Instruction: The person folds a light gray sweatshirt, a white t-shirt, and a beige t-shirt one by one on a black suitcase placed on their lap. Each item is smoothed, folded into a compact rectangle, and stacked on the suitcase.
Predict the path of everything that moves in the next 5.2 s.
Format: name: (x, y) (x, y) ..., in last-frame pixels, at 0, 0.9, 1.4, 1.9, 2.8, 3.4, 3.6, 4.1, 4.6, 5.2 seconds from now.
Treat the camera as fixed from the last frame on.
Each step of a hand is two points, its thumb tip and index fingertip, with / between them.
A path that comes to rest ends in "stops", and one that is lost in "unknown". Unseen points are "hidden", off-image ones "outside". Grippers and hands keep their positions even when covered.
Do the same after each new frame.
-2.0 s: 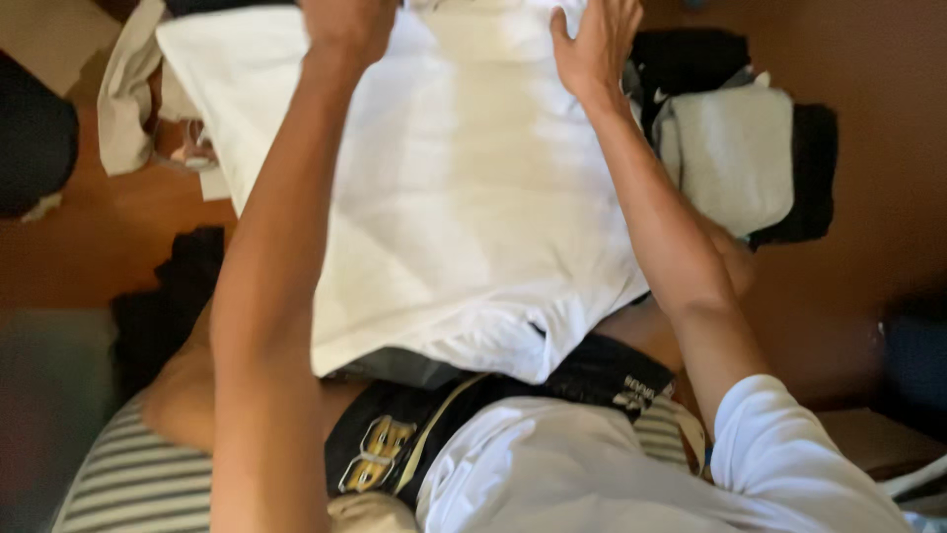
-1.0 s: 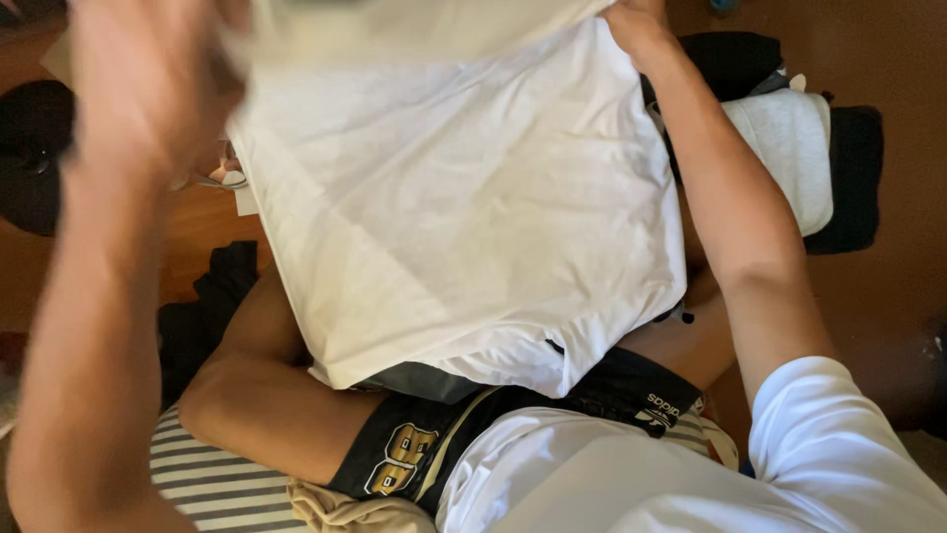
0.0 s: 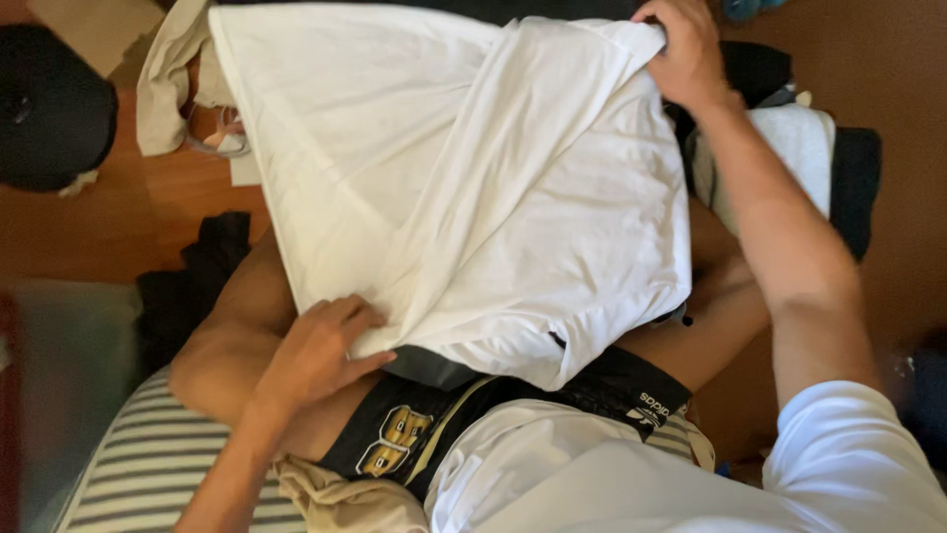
white long-sleeved t-shirt: (466, 185) (468, 186) (474, 195) (477, 207) (485, 240) (485, 242) (483, 238) (465, 228) (474, 229) (476, 254)
left hand: (387, 357)/(378, 324) (512, 7)/outside outside unknown

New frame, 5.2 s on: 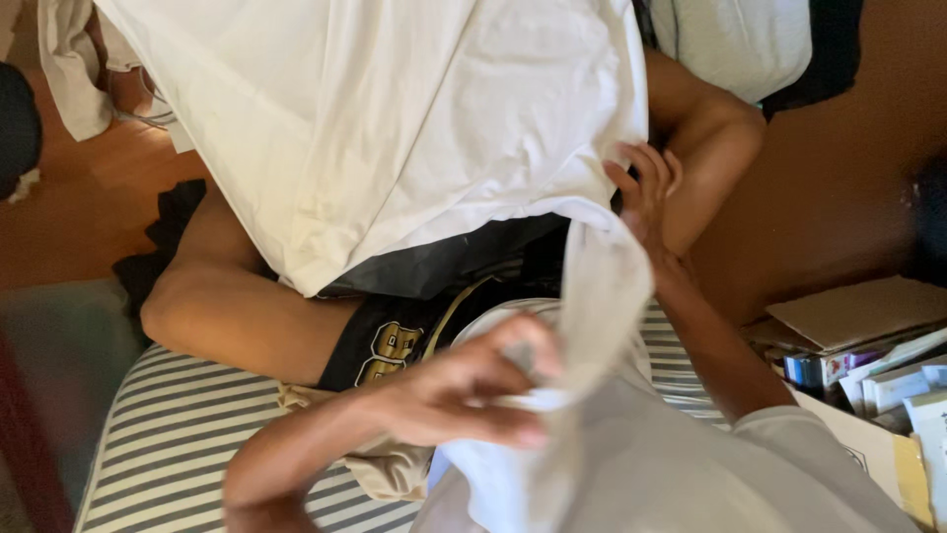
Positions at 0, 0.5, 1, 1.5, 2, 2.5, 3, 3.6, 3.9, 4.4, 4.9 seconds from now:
white long-sleeved t-shirt: (407, 104) (406, 85) (402, 85) (407, 81) (404, 77) (402, 75) (371, 66) (377, 68) (376, 61) (369, 64) (359, 28)
left hand: (533, 425)/(559, 358) (247, 107)/(233, 42) (177, 36)/(170, 17) (235, 33)/(200, 23) (200, 3)/outside (182, 15)/outside (409, 268)/(407, 238) (340, 280)/(324, 250) (300, 286)/(279, 255) (289, 283)/(272, 262) (147, 177)/(141, 168)
right hand: (585, 203)/(608, 165) (633, 142)/(637, 140) (612, 89)/(618, 92) (613, 88)/(623, 83) (537, 159)/(547, 132) (544, 189)/(533, 163) (548, 180)/(544, 170) (558, 173)/(542, 160) (561, 152)/(544, 138) (561, 128)/(555, 123) (563, 18)/(560, 12)

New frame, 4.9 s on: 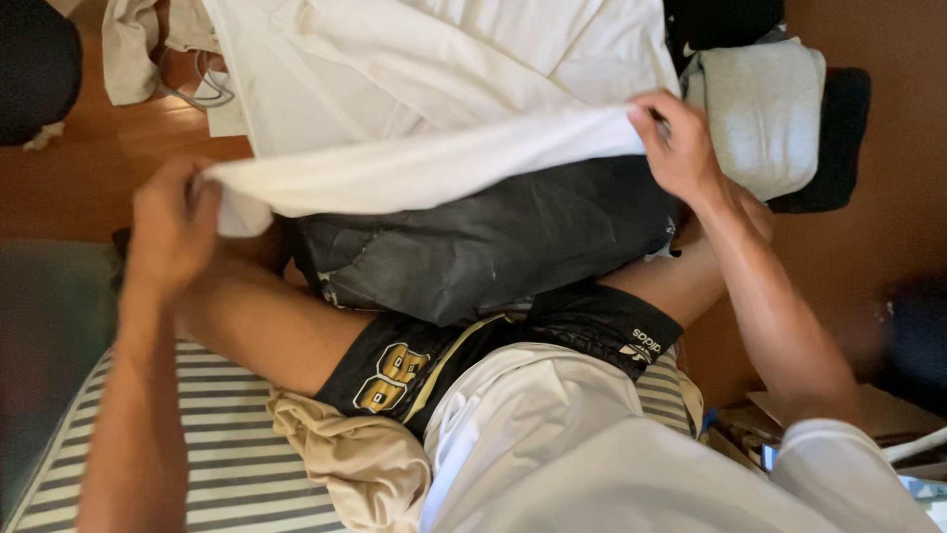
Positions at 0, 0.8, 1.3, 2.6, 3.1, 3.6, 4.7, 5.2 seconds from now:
white long-sleeved t-shirt: (444, 89) (429, 70) (434, 75) (449, 133) (445, 137) (450, 130) (446, 180) (446, 190)
left hand: (213, 184)/(209, 174) (181, 59)/(184, 63) (349, 162)/(349, 106) (307, 263)/(310, 249) (239, 158)/(227, 121) (242, 57)/(229, 39) (277, 275)/(276, 265) (450, 204)/(436, 141)
right hand: (628, 113)/(625, 107) (621, 42)/(634, 57) (484, 137)/(471, 91) (612, 182)/(593, 179) (590, 89)/(581, 47) (553, 29)/(554, 3) (596, 172)/(591, 165) (439, 177)/(444, 117)

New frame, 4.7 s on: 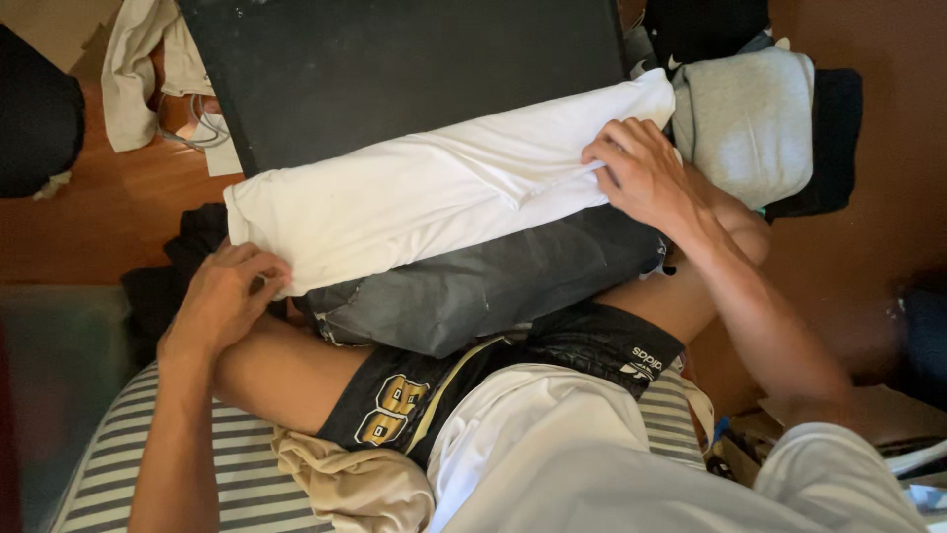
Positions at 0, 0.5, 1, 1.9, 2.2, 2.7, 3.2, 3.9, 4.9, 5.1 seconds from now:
white long-sleeved t-shirt: (448, 184) (448, 193) (443, 188) (460, 182) (447, 186) (452, 185) (451, 187) (454, 193) (339, 250) (452, 213)
left hand: (281, 279)/(280, 269) (452, 207)/(438, 145) (298, 169)/(276, 140) (273, 166)/(265, 144) (433, 172)/(430, 151) (394, 162)/(386, 158) (377, 166)/(353, 156) (275, 237)/(257, 214) (107, 281)/(110, 239) (389, 191)/(363, 149)
right hand: (597, 173)/(591, 167) (441, 180)/(446, 121) (539, 157)/(556, 102) (545, 123)/(547, 109) (553, 105)/(559, 97) (575, 80)/(589, 84) (568, 148)/(566, 104) (509, 195)/(508, 151) (406, 250)/(398, 209) (495, 196)/(461, 168)

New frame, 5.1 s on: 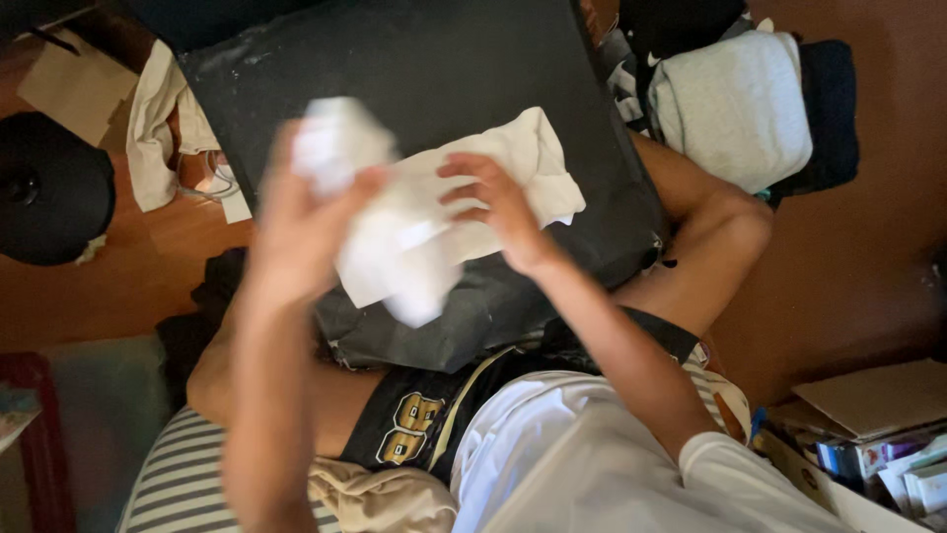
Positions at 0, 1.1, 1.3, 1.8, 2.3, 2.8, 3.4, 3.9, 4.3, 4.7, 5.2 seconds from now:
white long-sleeved t-shirt: (436, 200) (457, 186) (449, 180) (444, 172) (443, 176) (448, 189) (425, 205) (411, 188) (402, 202) (409, 218) (421, 209)
left hand: (372, 184)/(343, 145) (392, 163)/(361, 141) (439, 224)/(384, 158) (367, 188)/(329, 147) (421, 220)/(383, 160) (349, 233)/(330, 222) (344, 238)/(318, 205) (330, 205)/(284, 153) (440, 185)/(430, 130) (445, 200)/(460, 165) (380, 209)/(390, 157)
right hand: (479, 180)/(445, 157) (534, 166)/(556, 128) (461, 181)/(466, 125) (508, 168)/(528, 104) (455, 189)/(453, 132) (458, 196)/(461, 136) (408, 238)/(399, 194) (519, 148)/(523, 110) (535, 176)/(535, 146) (534, 206)/(536, 146) (491, 216)/(487, 168)

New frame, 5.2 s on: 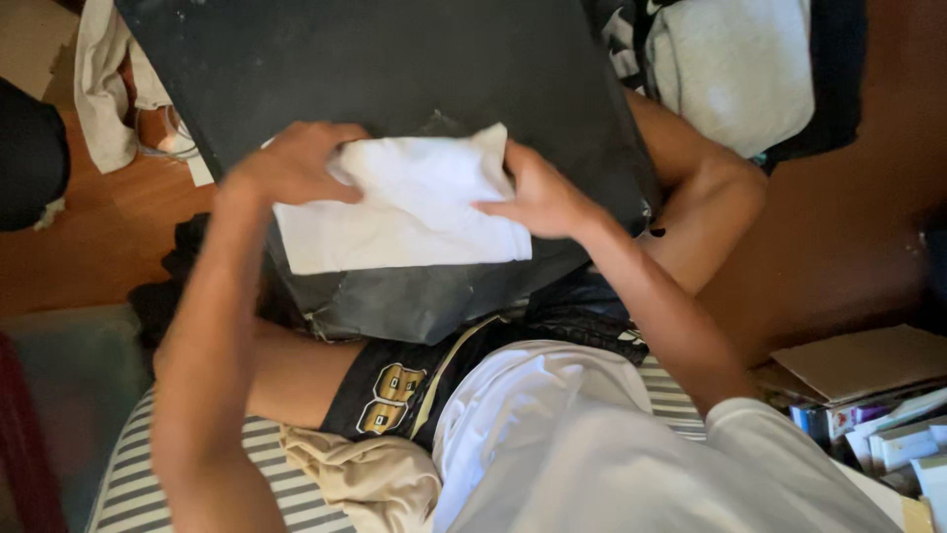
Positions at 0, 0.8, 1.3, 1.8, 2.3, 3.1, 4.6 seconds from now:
white long-sleeved t-shirt: (402, 200) (376, 143) (376, 166) (391, 170) (386, 172) (364, 167) (364, 169)
left hand: (360, 200)/(370, 146) (344, 215)/(327, 189) (341, 181)/(313, 123) (302, 231)/(290, 213) (297, 238)/(288, 224) (270, 190)/(240, 202) (281, 190)/(237, 149)
right hand: (474, 207)/(469, 158) (544, 132)/(505, 132) (455, 203)/(434, 179) (463, 231)/(447, 220) (461, 249)/(450, 234) (359, 191)/(340, 136) (388, 177)/(380, 118)

